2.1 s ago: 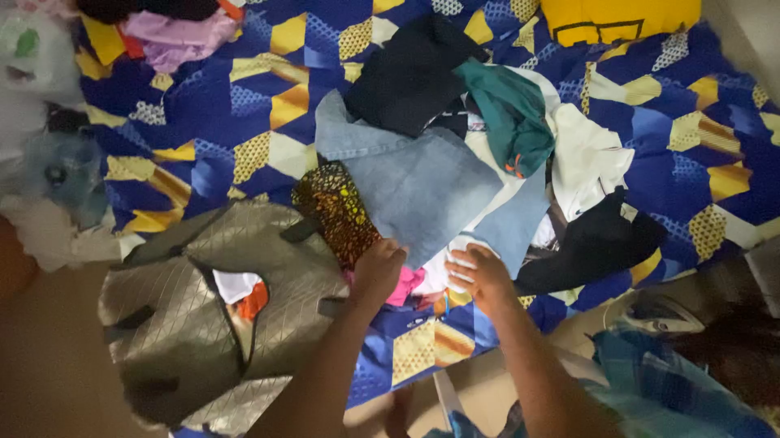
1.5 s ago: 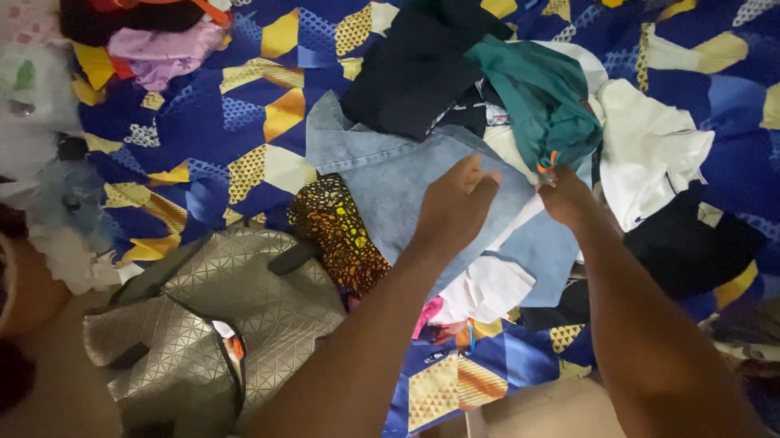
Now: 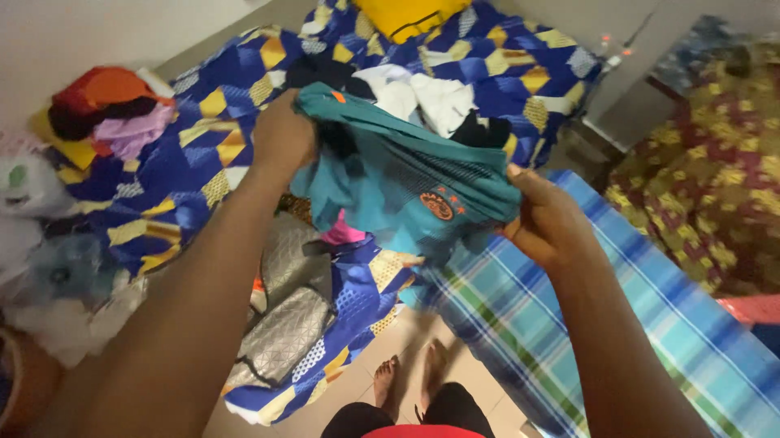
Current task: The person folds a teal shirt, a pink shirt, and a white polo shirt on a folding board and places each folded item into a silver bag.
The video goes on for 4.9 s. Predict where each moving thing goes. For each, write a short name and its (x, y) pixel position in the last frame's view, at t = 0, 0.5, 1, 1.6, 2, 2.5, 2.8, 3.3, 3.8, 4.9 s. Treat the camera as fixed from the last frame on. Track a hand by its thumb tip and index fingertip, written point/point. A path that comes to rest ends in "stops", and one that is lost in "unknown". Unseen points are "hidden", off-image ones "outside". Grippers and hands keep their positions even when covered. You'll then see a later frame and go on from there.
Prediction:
teal shirt: (402, 176) (606, 240) (686, 341) (653, 332) (615, 327) (616, 330) (621, 328) (640, 334) (689, 333) (617, 375)
left hand: (309, 104)/(311, 90) (712, 123)/(721, 100) (614, 278)/(613, 257) (495, 251)/(481, 241) (467, 246)/(469, 245) (478, 250)/(456, 249) (486, 247)/(470, 246) (477, 249)/(491, 245) (527, 233)/(528, 228) (523, 219)/(523, 215)
right hand: (512, 169)/(489, 166) (779, 348)/(722, 329) outside outside outside outside outside outside outside outside

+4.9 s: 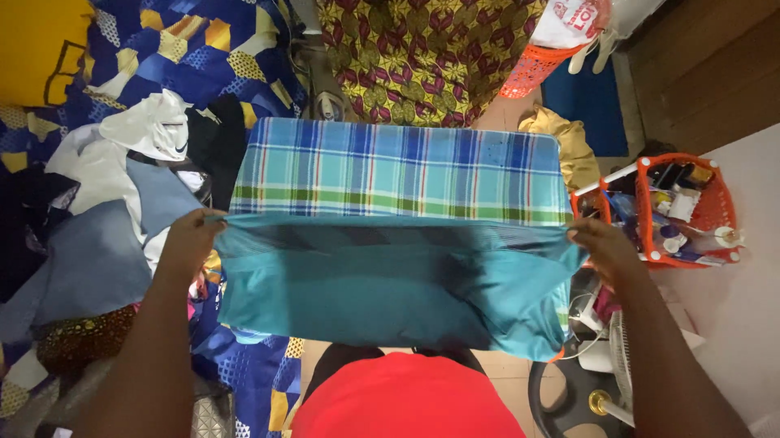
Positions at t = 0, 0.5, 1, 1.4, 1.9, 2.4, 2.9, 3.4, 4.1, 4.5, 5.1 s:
teal shirt: (396, 280) (400, 250) (411, 258) (398, 264) (395, 256) (402, 252) (410, 254) (422, 246) (418, 252) (417, 259) (406, 256)
left hand: (224, 226)/(227, 219) (243, 179)/(235, 176) (268, 219)/(256, 218) (317, 219)/(299, 190) (519, 279)/(509, 254) (497, 214)/(496, 208) (484, 206)/(469, 188) (321, 258)/(290, 245) (261, 294)/(251, 295) (252, 293)/(248, 289) (227, 282)/(225, 295)
right hand: (571, 236)/(565, 234) (548, 190)/(561, 179) (482, 250)/(488, 221) (534, 254)/(545, 266) (527, 252)/(525, 257) (529, 208)/(533, 204) (538, 213)/(538, 187) (560, 280)/(576, 252) (562, 325)/(565, 325) (557, 341)/(552, 328) (573, 333)/(569, 317)

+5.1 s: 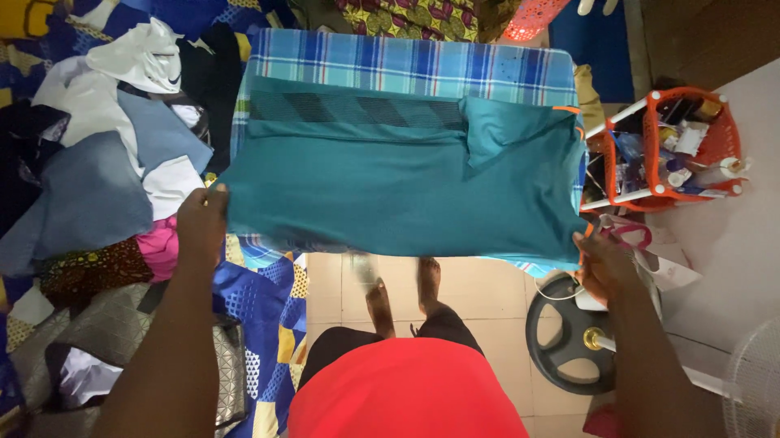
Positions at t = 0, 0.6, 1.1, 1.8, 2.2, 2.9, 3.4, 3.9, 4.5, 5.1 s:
teal shirt: (408, 170) (404, 181) (401, 178) (405, 181) (408, 165) (399, 161) (396, 163) (389, 164) (389, 164) (402, 155)
left hand: (223, 189)/(222, 205) (233, 233)/(230, 224) (223, 230)/(226, 232) (226, 229)/(228, 227) (213, 193)/(213, 187) (224, 166)/(226, 173) (223, 173)/(228, 175) (350, 181)/(348, 178) (422, 209)/(416, 211) (482, 185)/(490, 196)
right hand: (573, 243)/(570, 231) (574, 249)/(557, 240) (554, 253)/(550, 264) (559, 261)/(554, 262) (577, 210)/(571, 218) (550, 205)/(547, 208) (557, 162)/(554, 162) (539, 222)/(556, 211) (516, 199)/(523, 185) (499, 228)/(499, 222)

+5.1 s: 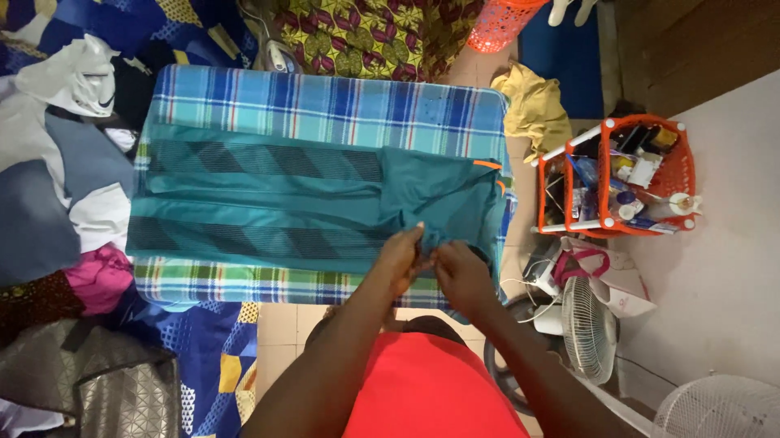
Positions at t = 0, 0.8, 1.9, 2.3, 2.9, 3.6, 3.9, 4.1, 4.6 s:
teal shirt: (323, 204) (327, 199) (328, 199) (329, 202) (331, 192) (295, 188) (292, 189) (300, 193) (335, 206)
left hand: (422, 220)/(432, 230) (378, 231)/(380, 231) (374, 237)/(367, 200) (345, 239)/(339, 213) (175, 200)/(150, 192) (188, 181)/(175, 180) (179, 176)/(171, 175) (183, 164)/(178, 152) (366, 205)/(363, 196)
right hand: (436, 266)/(437, 260) (466, 263)/(464, 252) (484, 269)/(483, 253) (399, 265)/(399, 227) (296, 230)/(300, 198) (266, 218)/(274, 194) (269, 214)/(276, 193) (297, 207)/(305, 188) (400, 231)/(406, 218)

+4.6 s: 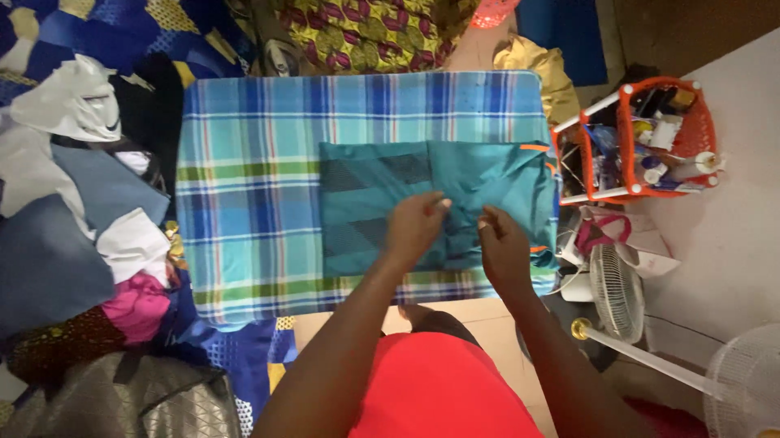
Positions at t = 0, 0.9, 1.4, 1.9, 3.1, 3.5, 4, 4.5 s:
teal shirt: (436, 207) (452, 200) (384, 194) (403, 190) (435, 193) (419, 196) (306, 154) (336, 199)
left hand: (447, 201)/(440, 192) (368, 191)/(359, 211) (283, 148)/(282, 151) (375, 128)/(364, 89) (454, 144)/(452, 134) (369, 178)/(365, 176) (242, 192)/(231, 178) (317, 263)/(310, 247)
right hand: (483, 223)/(486, 209) (373, 245)/(381, 238) (305, 243)/(309, 239) (391, 238)/(399, 235) (463, 225)/(472, 224) (478, 195)/(471, 188) (380, 121)/(367, 112) (403, 196)/(396, 197)

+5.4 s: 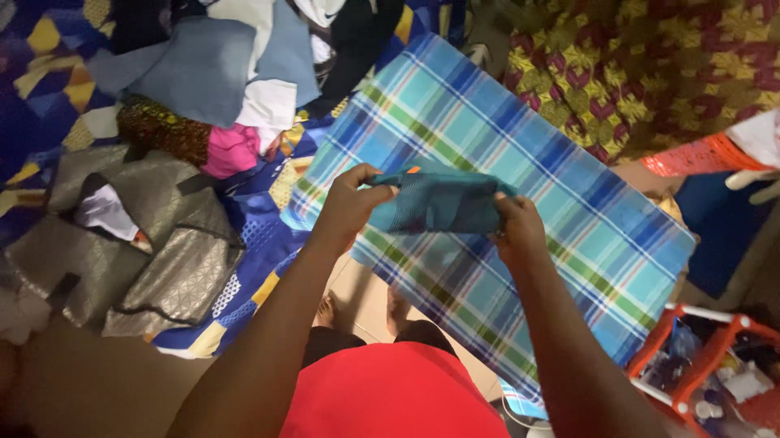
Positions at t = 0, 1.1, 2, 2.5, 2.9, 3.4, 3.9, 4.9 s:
teal shirt: (439, 201) (102, 225) (79, 246) (82, 242) (79, 246) (92, 252) (109, 291) (97, 296)
silver geometric bag: (124, 241) (124, 241) (142, 246) (120, 252) (83, 254) (35, 261) (10, 262) (24, 263)
left hand: (391, 193)/(386, 190) (97, 300)/(109, 292) (109, 268)/(124, 272) (99, 263)/(87, 267) (62, 327)/(58, 330) outside outside outside
right hand: (501, 195)/(503, 195) (109, 211)/(105, 212) (68, 228)/(77, 235) (68, 225)/(81, 234) (62, 229)/(78, 232) (91, 260)/(100, 257) (109, 298)/(127, 296) (105, 314)/(104, 313)

